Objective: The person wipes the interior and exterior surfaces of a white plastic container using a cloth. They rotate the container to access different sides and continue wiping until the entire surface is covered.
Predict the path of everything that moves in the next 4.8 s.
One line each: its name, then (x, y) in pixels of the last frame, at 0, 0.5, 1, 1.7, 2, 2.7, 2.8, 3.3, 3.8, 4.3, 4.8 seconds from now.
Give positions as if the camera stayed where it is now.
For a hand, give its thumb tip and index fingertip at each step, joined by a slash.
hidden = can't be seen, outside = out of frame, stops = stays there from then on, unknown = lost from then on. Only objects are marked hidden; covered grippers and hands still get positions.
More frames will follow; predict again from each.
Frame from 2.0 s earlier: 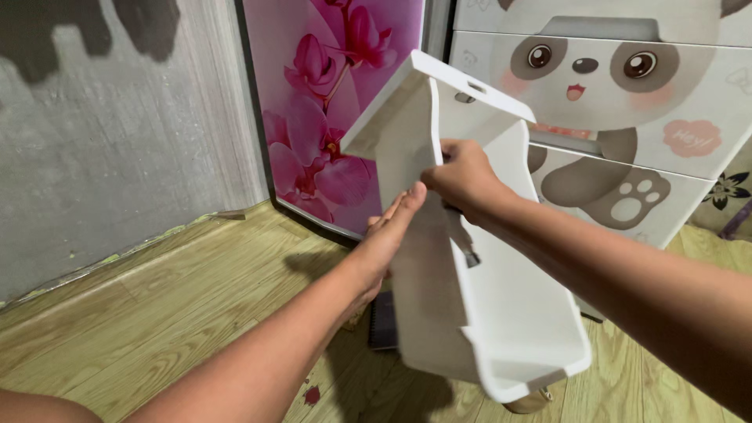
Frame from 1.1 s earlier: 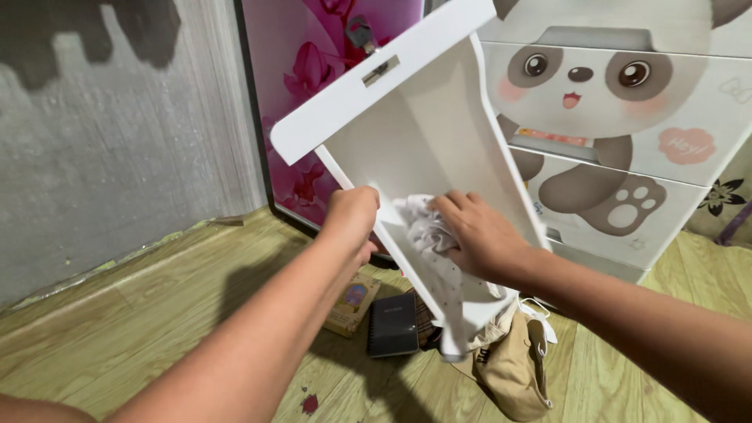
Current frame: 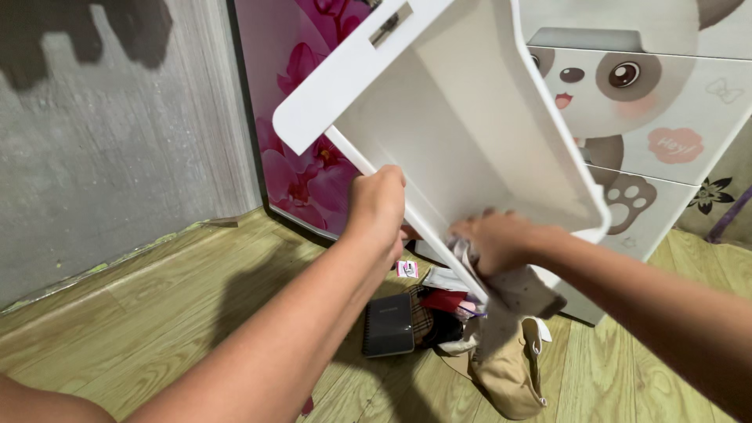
white plastic drawer: (452, 141) (448, 151) (480, 155) (439, 133) (442, 126) (427, 129) (425, 120) (460, 137) (477, 163) (451, 161) (421, 154)
white dotted cloth: (505, 300) (494, 337) (514, 313) (548, 313) (476, 242) (483, 354) (493, 352) (449, 253) (453, 293) (437, 297) (415, 276)
left hand: (397, 180)/(399, 190) (398, 197)/(405, 211) (411, 188)/(413, 200) (389, 170)/(399, 189) (390, 166)/(399, 186) (372, 159)/(382, 176) (365, 144)/(374, 156) (383, 161)/(391, 169) (390, 179)/(395, 179) (371, 174)/(371, 173) (388, 179)/(365, 125)
right hand: (493, 259)/(455, 230) (483, 318)/(465, 311) (472, 270)/(460, 258) (523, 307)/(503, 300) (472, 215)/(462, 171) (470, 338)/(439, 315) (477, 340)/(448, 309) (457, 245)/(438, 219) (464, 293)/(440, 262) (454, 339)/(416, 300) (444, 297)/(417, 282)

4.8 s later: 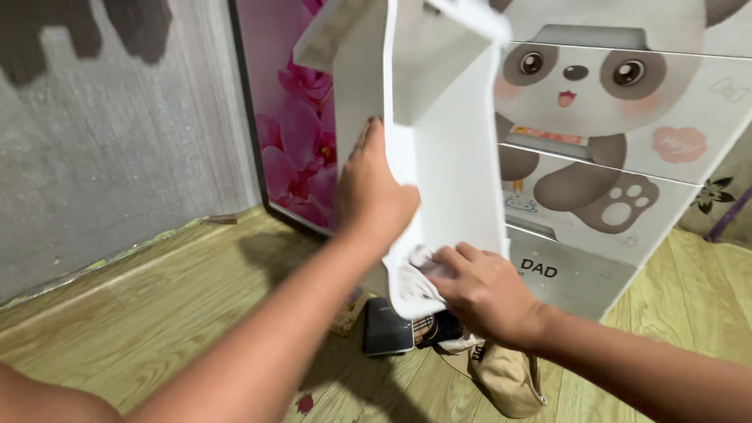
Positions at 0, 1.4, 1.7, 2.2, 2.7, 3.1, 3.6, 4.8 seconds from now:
white plastic drawer: (429, 153) (482, 242) (485, 238) (494, 227) (515, 231) (511, 225) (505, 247) (512, 241)
white dotted cloth: (421, 276) (435, 308) (498, 227) (429, 299) (442, 262) (448, 257) (465, 287) (501, 229)
left hand: (394, 178)/(372, 123) (403, 232)/(438, 188) (413, 216)/(457, 181) (416, 209)/(451, 172) (437, 205)/(476, 177) (432, 205)/(469, 174) (435, 225)/(470, 204) (434, 211)/(474, 186)
right hand: (449, 297)/(422, 282) (462, 314)/(449, 299) (522, 235)/(518, 193) (458, 302)/(438, 264) (473, 277)/(463, 231) (483, 277)/(467, 226) (504, 307)/(474, 263) (537, 218)/(524, 195)

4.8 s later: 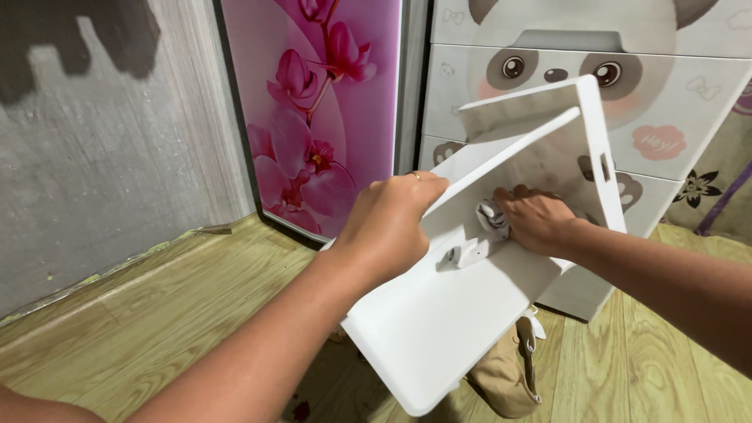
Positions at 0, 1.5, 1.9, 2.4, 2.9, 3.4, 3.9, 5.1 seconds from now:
white plastic drawer: (484, 241) (475, 235) (478, 219) (481, 226) (497, 208) (484, 202) (514, 218) (498, 225)
white dotted cloth: (484, 229) (428, 340) (465, 248) (425, 324) (467, 226) (433, 289) (464, 180) (466, 151)
left hand: (409, 215)/(447, 189) (408, 220)/(437, 194) (405, 204)/(433, 176) (396, 208)/(427, 176) (411, 205)/(444, 170) (398, 199)/(422, 168) (410, 217)/(426, 169) (410, 222)/(423, 180)
right hand: (518, 217)/(505, 195) (437, 356)/(399, 318) (462, 249)/(455, 212) (442, 345)/(405, 314) (475, 237)/(475, 190) (455, 292)/(423, 258) (446, 198)/(463, 151) (458, 133)/(471, 120)

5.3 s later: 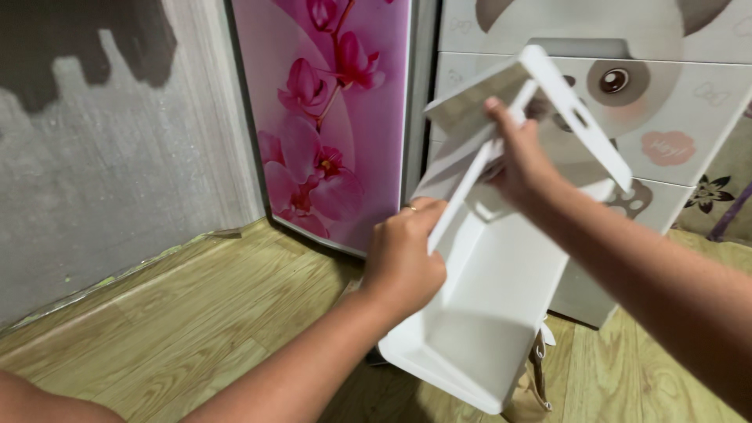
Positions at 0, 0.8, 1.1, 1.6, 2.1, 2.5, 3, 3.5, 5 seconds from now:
white plastic drawer: (499, 235) (515, 246) (469, 223) (497, 219) (551, 212) (539, 217) (553, 227) (537, 210) (479, 205)
white dotted cloth: (488, 165) (430, 231) (407, 267) (388, 274) (405, 243) (397, 253) (420, 233) (411, 253) (473, 242)
left hand: (427, 244)/(445, 204) (401, 186)/(357, 129) (377, 230)/(360, 209) (363, 219)/(355, 222) (390, 203)/(381, 204) (380, 201)/(369, 203) (407, 204)/(391, 206) (382, 187)/(368, 190) (363, 184)/(344, 175)
right hand: (491, 101)/(499, 108) (447, 251)/(418, 226) (435, 293)/(396, 278) (400, 320)/(375, 278) (399, 266)/(405, 213) (391, 288)/(383, 228) (405, 206)/(420, 177) (387, 247)/(393, 226) (471, 241)/(472, 217)

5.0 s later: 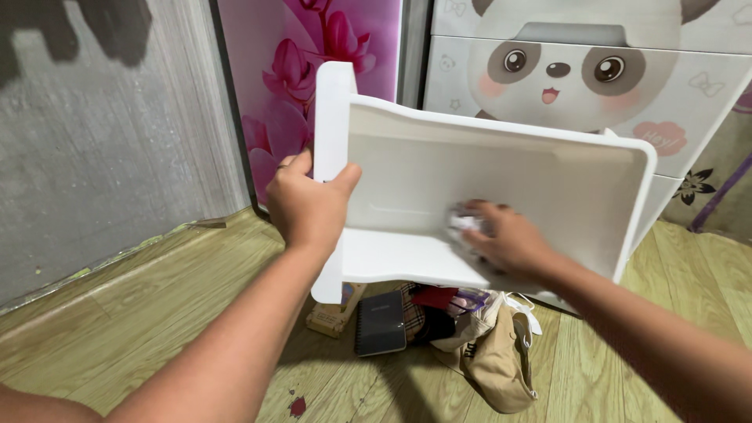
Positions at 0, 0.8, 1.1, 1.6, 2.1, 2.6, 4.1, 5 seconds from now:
white plastic drawer: (476, 194) (469, 199) (482, 211) (449, 200) (448, 207) (434, 204) (418, 215) (403, 220)
white dotted cloth: (468, 233) (455, 227) (368, 251) (474, 229) (380, 248) (389, 235) (428, 252) (423, 263)
left hand: (354, 171)/(334, 160) (346, 180)/(329, 175) (355, 189)/(339, 187) (332, 181)/(315, 172) (331, 192)/(317, 184) (323, 186)/(311, 181) (320, 189)/(306, 180) (340, 159)/(304, 122)
right hand: (465, 232)/(467, 207) (457, 241)/(459, 213) (369, 271)/(358, 237) (474, 251)/(482, 219) (390, 276)/(386, 236) (399, 256)/(396, 231) (435, 313)/(426, 258) (448, 302)/(418, 272)

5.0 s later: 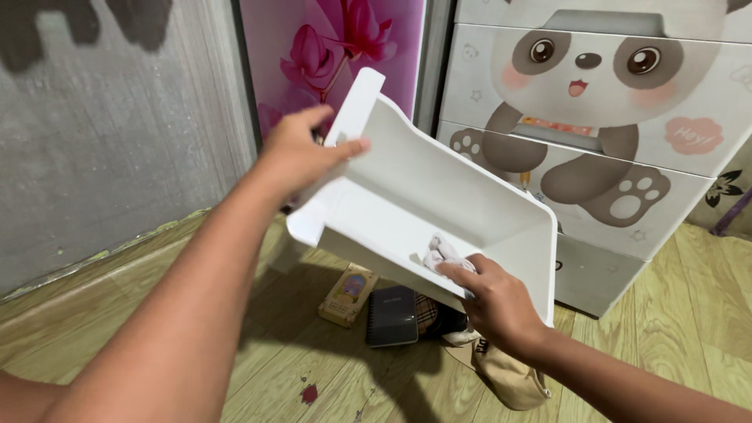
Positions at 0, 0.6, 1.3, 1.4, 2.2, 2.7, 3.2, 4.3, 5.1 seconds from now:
white plastic drawer: (425, 211) (417, 177) (407, 162) (429, 169) (432, 157) (456, 210) (451, 219) (518, 271) (529, 284)
white dotted cloth: (444, 256) (430, 219) (423, 274) (439, 290) (452, 315) (432, 144) (426, 255) (440, 242) (450, 250)
left hand: (365, 147)/(328, 109) (344, 133)/(275, 150) (377, 205)/(371, 199) (389, 205)/(382, 193) (382, 199)/(378, 190) (389, 214)/(384, 192) (395, 226)/(394, 219) (427, 245)/(425, 248) (432, 253)/(430, 258)
right hand: (469, 296)/(439, 265) (425, 249)/(408, 220) (430, 298)/(420, 284) (443, 298)/(426, 274) (441, 310)/(425, 297) (457, 157)/(445, 102) (441, 303)/(404, 239) (446, 233)/(415, 207) (429, 242)/(426, 194)

